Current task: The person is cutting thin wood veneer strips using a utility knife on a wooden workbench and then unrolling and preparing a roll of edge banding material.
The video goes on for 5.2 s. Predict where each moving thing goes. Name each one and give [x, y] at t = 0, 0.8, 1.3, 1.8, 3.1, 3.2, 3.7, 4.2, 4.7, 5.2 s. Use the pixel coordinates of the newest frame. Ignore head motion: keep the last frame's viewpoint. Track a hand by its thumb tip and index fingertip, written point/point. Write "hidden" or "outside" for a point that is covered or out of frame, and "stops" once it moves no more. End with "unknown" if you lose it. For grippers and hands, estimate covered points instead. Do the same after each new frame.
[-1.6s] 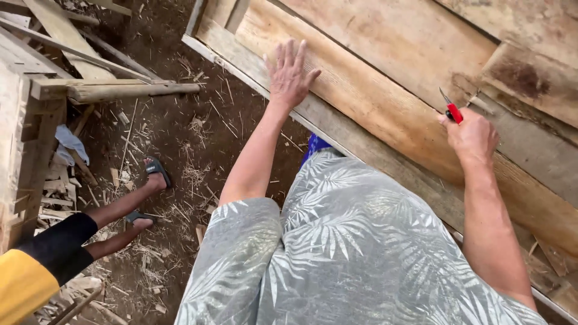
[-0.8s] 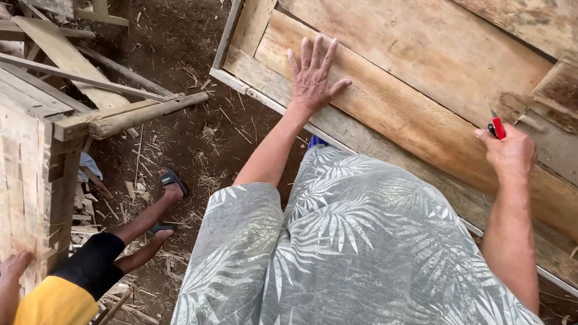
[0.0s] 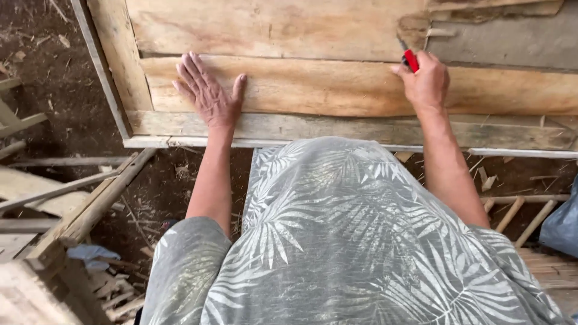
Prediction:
red utility knife: [410, 59] [411, 60] [410, 59] [403, 65] [405, 64] [406, 64] [406, 61] [390, 65] [397, 71] [412, 70]
left hand: [245, 76]/[192, 57] [227, 77]/[192, 56] [232, 82]/[195, 56] [232, 76]/[208, 50] [231, 67]/[185, 47] [233, 67]/[188, 46] [231, 67]/[187, 44] [230, 62]/[191, 40] [295, 86]/[279, 49] [300, 88]/[285, 49]
right hand: [392, 66]/[408, 62] [393, 72]/[409, 69] [394, 73]/[404, 59] [391, 68]/[410, 63] [390, 66]/[406, 65] [390, 66]/[407, 66] [390, 66]/[408, 68] [380, 70]/[395, 63] [386, 74]/[402, 64] [399, 80]/[413, 74]

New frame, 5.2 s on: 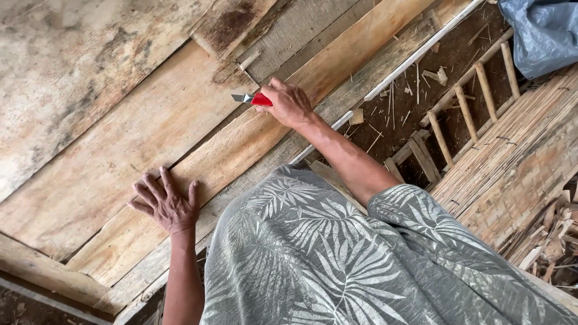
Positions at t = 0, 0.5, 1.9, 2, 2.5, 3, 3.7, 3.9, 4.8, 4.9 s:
red utility knife: [259, 99] [277, 84] [284, 131] [283, 129] [280, 116] [272, 85] [271, 90] [269, 94] [267, 102] [265, 99]
long narrow tan veneer strip: [257, 131] [257, 131] [264, 124] [263, 127] [264, 127] [262, 125] [258, 129] [254, 130] [248, 129] [245, 128]
left hand: [194, 184]/[159, 169] [197, 184]/[160, 170] [210, 187]/[162, 170] [209, 186]/[162, 169] [208, 186]/[161, 169] [206, 188]/[161, 170] [205, 188]/[174, 167] [203, 188]/[179, 166] [220, 153]/[195, 135] [221, 153]/[195, 136]
right hand: [258, 113]/[263, 101] [271, 99]/[283, 84] [274, 142]/[274, 103] [273, 142]/[272, 104] [269, 129]/[269, 92] [262, 105]/[274, 86] [258, 104]/[265, 86] [259, 102]/[267, 90] [257, 109]/[263, 95] [258, 105]/[260, 90]

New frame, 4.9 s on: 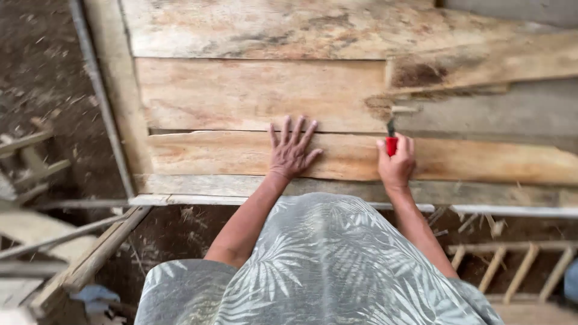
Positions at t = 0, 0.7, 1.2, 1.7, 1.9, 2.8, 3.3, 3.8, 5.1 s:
red utility knife: [391, 144] [273, 80] [273, 82] [241, 68] [239, 70] [326, 125] [287, 133] [218, 139] [219, 139]
long narrow tan veneer strip: [370, 157] [332, 166] stops
left hand: [323, 151]/[318, 124] [320, 153]/[315, 125] [320, 153]/[314, 125] [320, 153]/[315, 125] [318, 153]/[315, 126] [309, 143]/[288, 125] [270, 150]/[243, 137] [271, 154]/[247, 141] [264, 157]/[245, 144]
right hand: [380, 142]/[394, 135] [275, 91]/[266, 72] [277, 93]/[268, 74] [246, 74]/[233, 58] [246, 76]/[231, 59] [319, 129]/[321, 118] [280, 143]/[277, 123] [223, 145]/[213, 130] [228, 141]/[216, 130]

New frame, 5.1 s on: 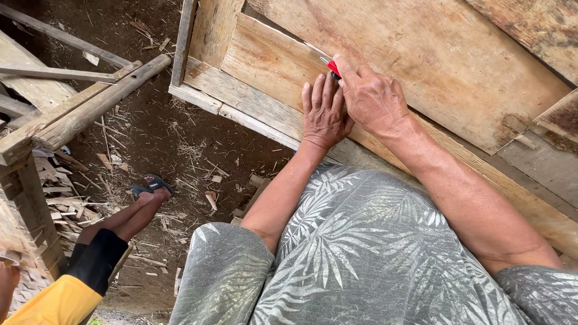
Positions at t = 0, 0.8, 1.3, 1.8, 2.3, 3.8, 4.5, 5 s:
red utility knife: [333, 69] [355, 84] [399, 108] [312, 52] [302, 56] [514, 143] [516, 149] [513, 156]
long narrow tan veneer strip: [433, 149] [433, 149] [433, 149] [433, 149] [433, 149] [447, 167] [450, 166] [446, 158]
left hand: [354, 110]/[343, 84] [362, 108]/[344, 78] [363, 106]/[344, 78] [360, 107]/[341, 80] [359, 108]/[342, 83] [265, 2]/outside [312, 61]/[298, 28] [347, 92]/[316, 41]
right hand: [343, 78]/[338, 56] [368, 103]/[361, 75] [397, 115]/[399, 97] [317, 56]/[317, 48] [283, 90]/[288, 93] [488, 144]/[497, 151] [489, 150]/[498, 153] [484, 150]/[495, 157]

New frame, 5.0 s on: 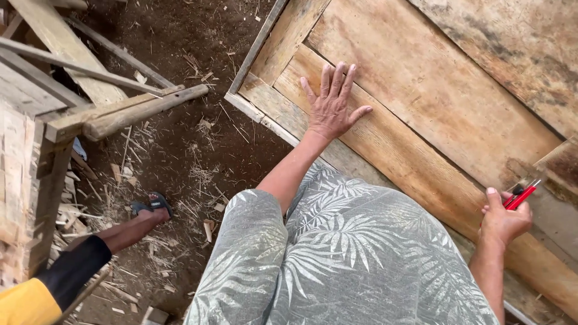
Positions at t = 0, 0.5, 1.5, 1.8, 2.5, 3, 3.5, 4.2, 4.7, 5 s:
red utility knife: [521, 196] [487, 199] [463, 168] [468, 183] [481, 250] [485, 256] stops
long narrow tan veneer strip: [456, 199] [490, 212] [477, 213] [487, 225] [394, 88] stops
left hand: [376, 110]/[355, 68] [376, 107]/[360, 63] [403, 151]/[414, 118] [404, 158]/[416, 123] [422, 177]/[420, 131] [460, 264]/[463, 261] outside outside outside outside
right hand: [493, 188]/[503, 195] [478, 193]/[499, 202] [458, 177]/[473, 184] [474, 194]/[478, 200] [492, 279]/[493, 275] [423, 303]/[421, 305] [400, 300]/[395, 295] outside outside outside

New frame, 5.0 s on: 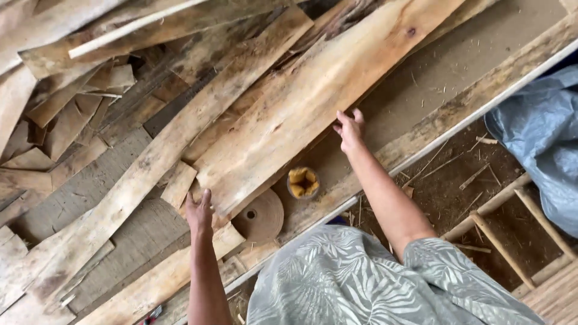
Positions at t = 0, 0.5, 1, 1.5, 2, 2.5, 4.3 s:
wide pale veneer sheet with a knot: [325, 90] [331, 79] [216, 26] hidden hidden hidden hidden
brown veneer sheet with dark bark streaks: [280, 77] [280, 77] [280, 77] [280, 77] [353, 77] [355, 70] hidden
left hand: [206, 191]/[188, 193] [197, 181]/[199, 180] [32, 148]/[45, 116] [199, 157]/[178, 156] [205, 155]/[194, 154] [201, 153]/[191, 153] [203, 137]/[177, 131]
right hand: [339, 111]/[353, 110] [355, 75]/[361, 73] outside [309, 52]/[324, 31] [355, 84]/[377, 78] [355, 63]/[370, 56] unknown

